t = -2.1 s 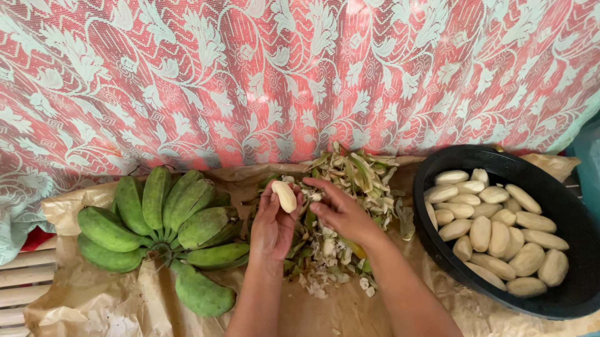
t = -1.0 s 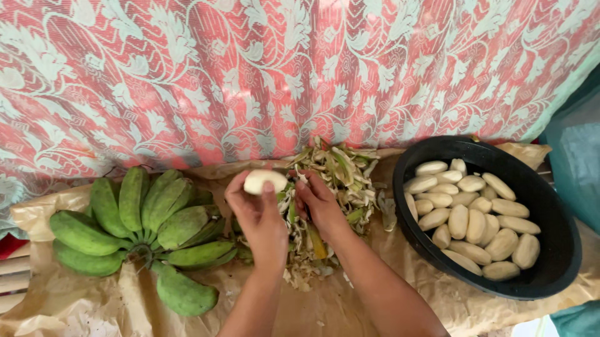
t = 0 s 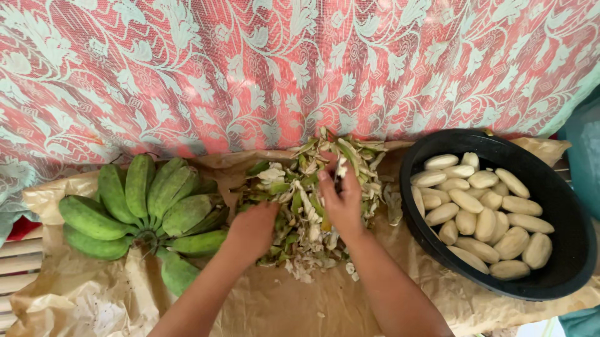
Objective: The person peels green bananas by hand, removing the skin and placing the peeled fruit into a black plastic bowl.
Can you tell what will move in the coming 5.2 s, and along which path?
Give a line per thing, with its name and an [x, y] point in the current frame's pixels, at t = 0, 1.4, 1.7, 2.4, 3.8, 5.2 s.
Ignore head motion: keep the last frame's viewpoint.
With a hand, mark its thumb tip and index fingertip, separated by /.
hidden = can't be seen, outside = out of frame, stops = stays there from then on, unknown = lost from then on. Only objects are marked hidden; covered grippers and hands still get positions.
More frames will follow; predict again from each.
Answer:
small banana: hidden [260, 178] [269, 183] [280, 187] [297, 209] [278, 195]
knife with yellow handle: [334, 193] [307, 184] [300, 194] [297, 207] [343, 184] [310, 205]
left hand: [264, 230]/[271, 211] [254, 184]/[246, 177] [263, 185]/[266, 181] [257, 182]/[274, 183] [308, 210]/[303, 195] [289, 200]/[276, 182]
right hand: [321, 173]/[322, 155] [297, 190]/[305, 159] [287, 196]/[292, 173] [286, 215]/[288, 185] [345, 157]/[341, 164] [294, 194]/[289, 183]

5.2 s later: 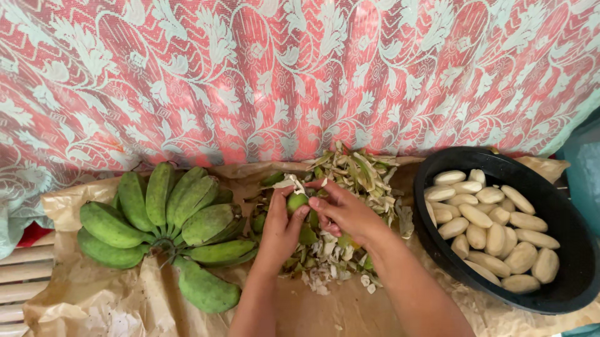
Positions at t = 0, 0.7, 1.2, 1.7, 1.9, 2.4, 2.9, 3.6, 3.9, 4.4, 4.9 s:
small banana: [297, 202] [276, 196] [282, 192] [286, 192] [287, 196] [291, 196] [299, 198] [307, 206] [308, 199] [300, 196] [303, 194]
knife with yellow handle: [327, 213] [323, 196] [319, 214] [313, 212] [314, 215] [328, 224] [330, 225] [339, 228] [348, 225] [333, 228] [336, 228]
left hand: [306, 207]/[293, 189] [264, 194]/[276, 181] [271, 192]/[278, 178] [273, 193]/[280, 182] [273, 191]/[282, 182] [276, 192]/[283, 179] [295, 199]/[294, 178] [300, 202]/[304, 182] [304, 204]/[305, 179] [288, 197]/[292, 178] [292, 195]/[296, 176]
right hand: [311, 202]/[306, 190] [307, 189]/[307, 171] [302, 209]/[297, 182] [299, 216]/[298, 184] [301, 218]/[297, 189] [317, 207]/[307, 193] [315, 206]/[308, 188] [324, 208]/[315, 190] [333, 195]/[329, 198] [315, 214]/[316, 212] [323, 203]/[324, 208]

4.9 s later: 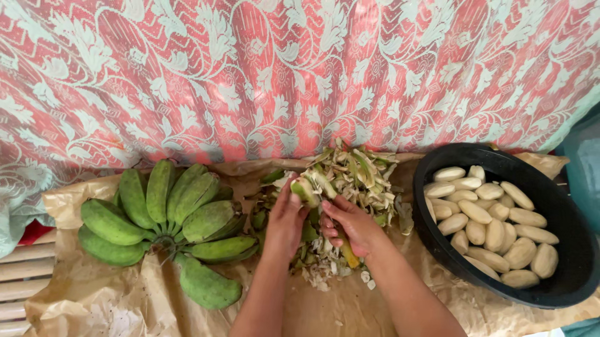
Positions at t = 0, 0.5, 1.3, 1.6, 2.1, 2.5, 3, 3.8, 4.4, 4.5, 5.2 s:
left hand: [294, 194]/[298, 175] [314, 205]/[298, 173] [302, 198]/[297, 183] [302, 197]/[299, 181] [307, 204]/[296, 180] [306, 204]/[303, 186] [307, 206]/[303, 184] [308, 209]/[304, 188] [304, 204]/[299, 187] [302, 202]/[296, 185] [302, 200]/[304, 188]
right hand: [325, 202]/[325, 206] [325, 205]/[322, 201] [318, 211]/[317, 191] [323, 215]/[315, 200] [326, 209]/[319, 196] [327, 213]/[319, 192] [330, 202]/[332, 204] [333, 201]/[338, 204] [322, 208]/[326, 212] [323, 206]/[331, 214] [320, 212]/[320, 206]

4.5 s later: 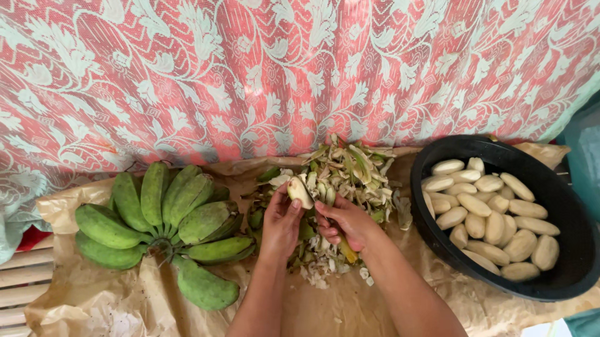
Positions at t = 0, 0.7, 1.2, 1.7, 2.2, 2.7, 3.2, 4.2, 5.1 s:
small banana: [300, 193] [300, 198] [295, 185] [283, 186] [295, 193] [287, 187] [292, 189] [297, 195] [289, 191]
knife with yellow handle: [335, 224] [333, 226] [334, 211] [314, 212] [331, 216] [322, 217] [328, 225] [333, 216] [318, 217]
left hand: [297, 200]/[291, 183] [297, 198]/[299, 185] [289, 191]/[289, 176] [274, 193]/[277, 178] [290, 199]/[283, 178] [282, 194]/[282, 180] [283, 195]/[285, 178] [286, 196]/[290, 178] [285, 194]/[285, 176]
right hand: [317, 204]/[326, 211] [314, 210]/[315, 204] [325, 190]/[330, 199] [293, 208]/[291, 175] [315, 202]/[304, 184] [306, 213]/[302, 183] [312, 217]/[304, 187] [321, 197]/[310, 184] [302, 216]/[297, 186]

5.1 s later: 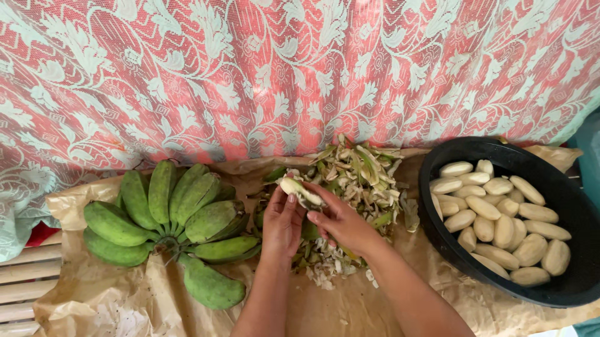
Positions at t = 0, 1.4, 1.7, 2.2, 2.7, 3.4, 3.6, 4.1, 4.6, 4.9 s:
small banana: [296, 191] [303, 198] [305, 199] [304, 198] [309, 197] [289, 190] [292, 189] [292, 190] [302, 192] [303, 197]
knife with yellow handle: [325, 218] [341, 223] [343, 226] [343, 221] [347, 223] [328, 225] [326, 226] [329, 227] [339, 226] [336, 222]
left hand: [292, 195]/[292, 176] [304, 203]/[298, 180] [304, 204]/[299, 180] [304, 205]/[299, 183] [311, 208]/[302, 178] [288, 194]/[285, 183] [288, 194]/[283, 183] [290, 194]/[285, 181] [291, 195]/[293, 181] [302, 201]/[297, 181]
right hand: [309, 217]/[304, 186] [323, 203]/[323, 209] [327, 211]/[313, 190] [329, 198]/[322, 198] [326, 211]/[314, 186] [313, 212]/[308, 185] [310, 217]/[307, 187] [315, 217]/[306, 189] [322, 212]/[311, 185] [320, 206]/[313, 188]

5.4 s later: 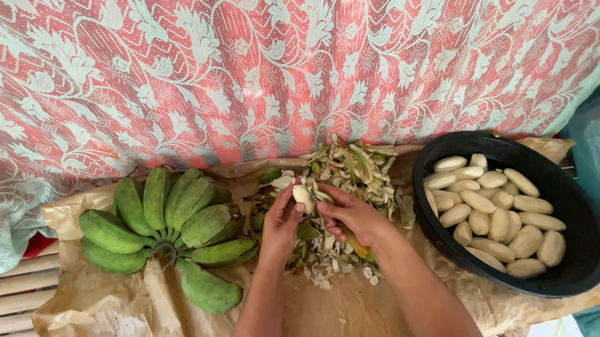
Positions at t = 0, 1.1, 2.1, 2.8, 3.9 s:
small banana: [304, 198] [292, 193] [282, 193] [286, 191] [286, 198]
knife with yellow handle: [338, 222] [331, 221] [322, 220] [316, 213] [315, 223]
left hand: [302, 204]/[297, 181] [286, 199]/[286, 177] [275, 199]/[270, 180] [279, 198]/[274, 176] [279, 197]/[280, 188]
right hand: [320, 205]/[316, 185] [314, 207]/[314, 203] [303, 211]/[297, 187] [306, 221]/[301, 188] [303, 234]/[295, 199]

